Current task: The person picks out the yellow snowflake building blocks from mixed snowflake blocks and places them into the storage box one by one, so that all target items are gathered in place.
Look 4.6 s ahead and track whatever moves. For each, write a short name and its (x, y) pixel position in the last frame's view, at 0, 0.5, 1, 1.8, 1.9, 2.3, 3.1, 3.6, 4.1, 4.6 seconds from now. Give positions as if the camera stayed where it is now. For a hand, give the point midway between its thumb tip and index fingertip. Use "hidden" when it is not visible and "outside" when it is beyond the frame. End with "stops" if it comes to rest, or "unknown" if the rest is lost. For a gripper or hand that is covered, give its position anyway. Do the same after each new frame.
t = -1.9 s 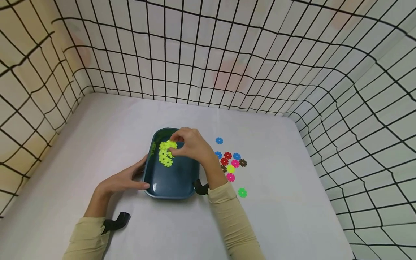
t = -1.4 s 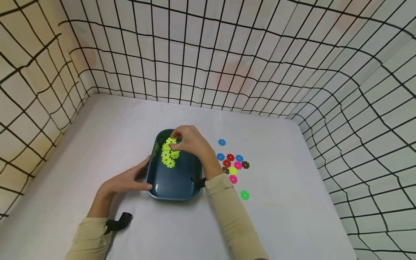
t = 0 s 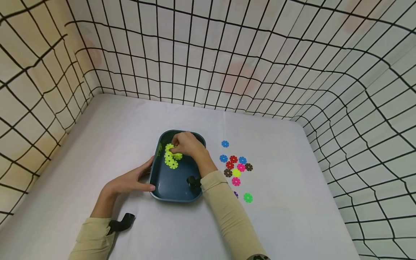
right hand: (174, 147) (174, 144) (183, 144) (225, 154) (230, 155) (237, 166) (239, 173) stops

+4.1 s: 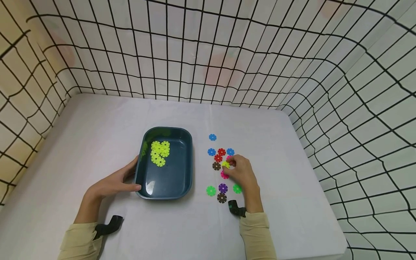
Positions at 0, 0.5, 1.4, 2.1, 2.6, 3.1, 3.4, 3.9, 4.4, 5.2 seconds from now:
yellow snowflake block: (226, 165) (223, 164) (205, 156) (190, 151) (174, 143) (163, 142) (161, 142) (165, 146) (160, 151) (162, 155)
right hand: (228, 166) (225, 166) (208, 157) (192, 151) (175, 145) (165, 142) (163, 142) (167, 144) (161, 152) (164, 155)

